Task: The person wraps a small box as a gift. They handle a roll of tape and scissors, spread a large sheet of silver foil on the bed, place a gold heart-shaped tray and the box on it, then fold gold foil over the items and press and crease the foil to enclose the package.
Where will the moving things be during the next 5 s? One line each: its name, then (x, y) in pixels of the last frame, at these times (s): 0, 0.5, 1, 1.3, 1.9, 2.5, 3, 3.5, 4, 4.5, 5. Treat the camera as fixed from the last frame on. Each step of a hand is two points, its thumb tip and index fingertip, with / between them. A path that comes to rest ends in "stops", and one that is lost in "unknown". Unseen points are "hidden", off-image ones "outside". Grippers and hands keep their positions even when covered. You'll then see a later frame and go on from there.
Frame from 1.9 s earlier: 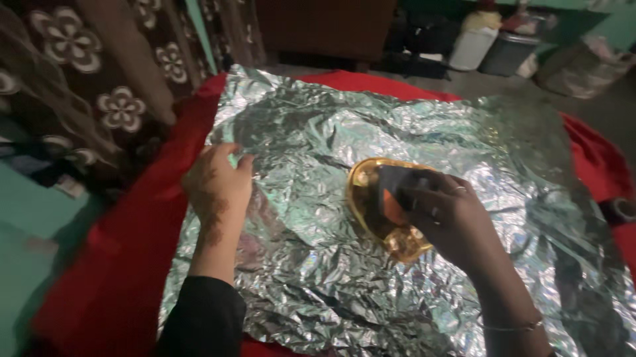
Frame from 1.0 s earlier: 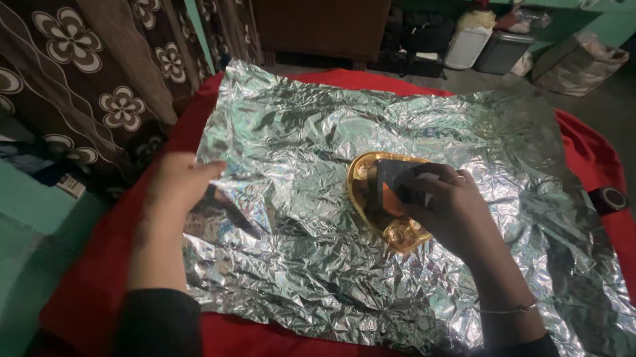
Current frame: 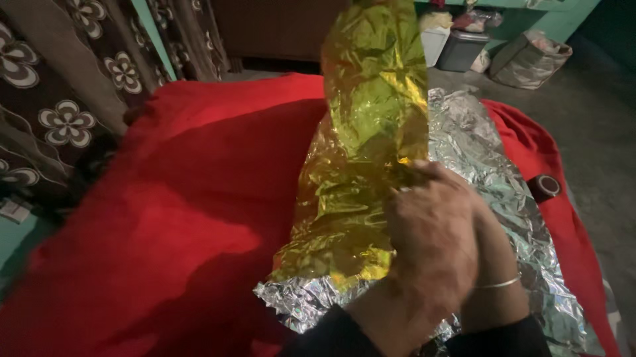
gold and silver foil sheet: (383, 198) (395, 202) (399, 212) (399, 213) (399, 213) (382, 193) (382, 192) (367, 188) (384, 178) (390, 198) (392, 207)
left hand: (461, 183)/(444, 191) (311, 147)/(317, 137) (365, 242)/(352, 161) (393, 251)/(378, 175) (358, 191)/(313, 170) (338, 182)/(296, 139) (345, 186)/(355, 160) (346, 189)/(351, 165) (361, 192)/(353, 164) (350, 192)/(361, 168) (361, 192)/(368, 154)
right hand: (452, 162)/(412, 169) (428, 166)/(409, 169) (423, 181)/(412, 181) (418, 186)/(407, 197) (427, 183)/(415, 193) (407, 104)/(413, 115) (435, 71)/(446, 60) (329, 95)/(343, 84) (339, 41)/(334, 47) (443, 163)/(449, 144) (424, 246)/(456, 214)

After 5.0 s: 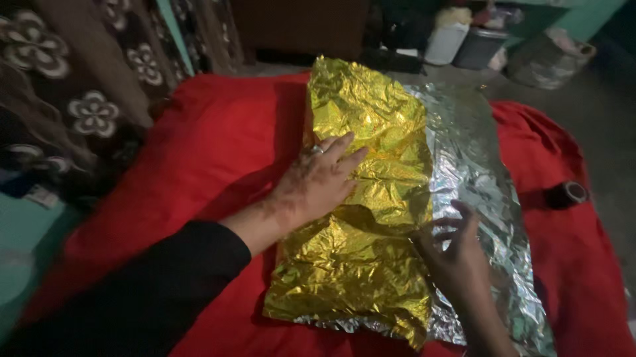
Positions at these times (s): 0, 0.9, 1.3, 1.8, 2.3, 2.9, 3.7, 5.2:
gold and silver foil sheet: (393, 198) (383, 208) (384, 205) (388, 203) (390, 201) (389, 200) (399, 217) (395, 203)
left hand: (358, 182)/(367, 146) (270, 315)/(280, 289) outside (434, 273)/(417, 237) (416, 257)/(408, 197) (406, 231)/(393, 202) (351, 169)/(352, 131) (394, 197)/(369, 148)
right hand: (419, 236)/(453, 207) (333, 219)/(330, 181) (331, 217)/(327, 174) (435, 183)/(439, 188) (428, 225)/(423, 224) (387, 266)/(389, 222) (378, 224)/(399, 160) (416, 187)/(429, 161)

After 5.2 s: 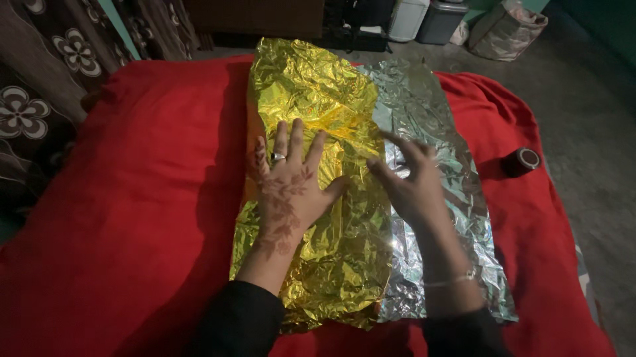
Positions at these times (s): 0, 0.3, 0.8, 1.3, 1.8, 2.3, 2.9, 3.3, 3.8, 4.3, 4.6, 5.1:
gold and silver foil sheet: (353, 183) (350, 176) (351, 174) (350, 177) (350, 175) (352, 174) (346, 174) (342, 171) (350, 169) (354, 178) stops
left hand: (351, 178)/(321, 127) (344, 175)/(317, 127) (341, 179)/(318, 126) (344, 174)/(319, 125) (347, 177)/(319, 126) (348, 176)/(320, 124) (346, 177)/(318, 126) (351, 180)/(320, 122) (357, 190)/(316, 141) (318, 209)/(318, 168) (305, 194)/(321, 163) (319, 219)/(325, 165)
right hand: (374, 164)/(385, 136) (375, 183)/(372, 166) (340, 174)/(343, 145) (364, 165)/(379, 139) (395, 141)/(396, 133) (391, 121)/(391, 110) (373, 108)/(354, 89) (377, 94)/(364, 63) (367, 170)/(373, 173) (369, 183)/(367, 189) (365, 188)/(367, 194) (375, 183)/(372, 186)

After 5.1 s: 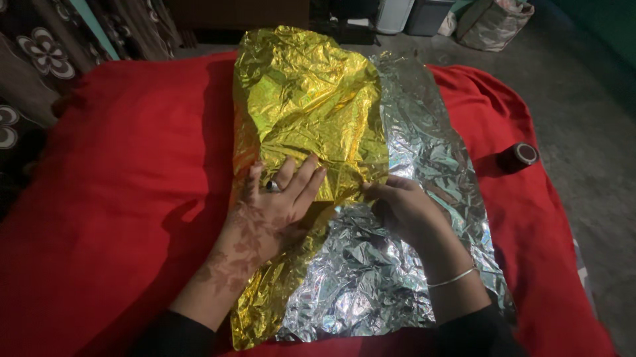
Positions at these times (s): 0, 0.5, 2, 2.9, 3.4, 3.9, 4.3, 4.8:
left hand: (313, 224)/(317, 168) (289, 195)/(323, 159) (341, 198)/(341, 152) (350, 199)/(351, 164) (341, 201)/(343, 167) (347, 203)/(344, 166) (328, 278)/(356, 251) (341, 192)/(354, 195)
right hand: (369, 185)/(365, 188) (369, 181)/(367, 186) (352, 209)/(357, 176) (376, 217)/(371, 184) (366, 181)/(349, 186) (341, 118)/(329, 134) (326, 128)/(318, 137) (330, 133)/(326, 138)

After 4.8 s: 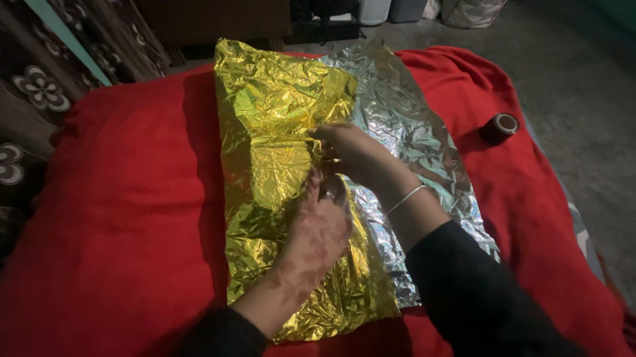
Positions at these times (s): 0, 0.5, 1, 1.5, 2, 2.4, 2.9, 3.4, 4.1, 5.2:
gold and silver foil sheet: (333, 178) (332, 179) (332, 169) (299, 177) (288, 173) (288, 178) (284, 180) (283, 182) (266, 130) (271, 139)
left hand: (330, 187)/(343, 189) (331, 213)/(326, 184) (334, 216)/(325, 199) (346, 216)/(336, 203) (327, 191)/(344, 191) (345, 209)/(362, 214) (251, 186)/(228, 205) (243, 168)/(232, 171) (256, 182)/(274, 157) (135, 133)/(136, 136)
right hand: (314, 130)/(311, 135) (436, 142)/(460, 123) (430, 151)/(416, 145) (344, 135)/(311, 135) (324, 137)/(302, 125) (310, 150)/(287, 142) (311, 167)/(286, 149) (296, 172)/(268, 148) (260, 173)/(243, 167) (309, 191)/(282, 175)

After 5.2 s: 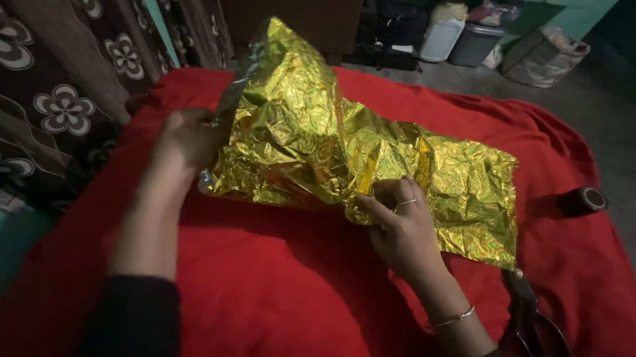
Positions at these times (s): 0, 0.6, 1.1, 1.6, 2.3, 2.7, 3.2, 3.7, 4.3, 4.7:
gold and silver foil sheet: (353, 159) (353, 157) (350, 160) (355, 168) (344, 165) (350, 169) (342, 167) (339, 168) (333, 168) (323, 172)
left hand: (229, 124)/(225, 126) (199, 128)/(182, 63) (160, 92)/(161, 83) (204, 157)/(177, 124) (411, 169)/(403, 141) (418, 183)/(404, 142) (418, 199)/(410, 145) (420, 199)/(408, 143) (411, 199)/(407, 144) (417, 201)/(406, 144)
right hand: (379, 218)/(360, 197) (377, 215)/(353, 200) (370, 214)/(347, 200) (368, 218)/(353, 204) (388, 240)/(386, 219) (398, 251)/(396, 233) (522, 176)/(545, 171) (518, 174)/(533, 152) (418, 169)/(426, 138) (462, 154)/(485, 136)

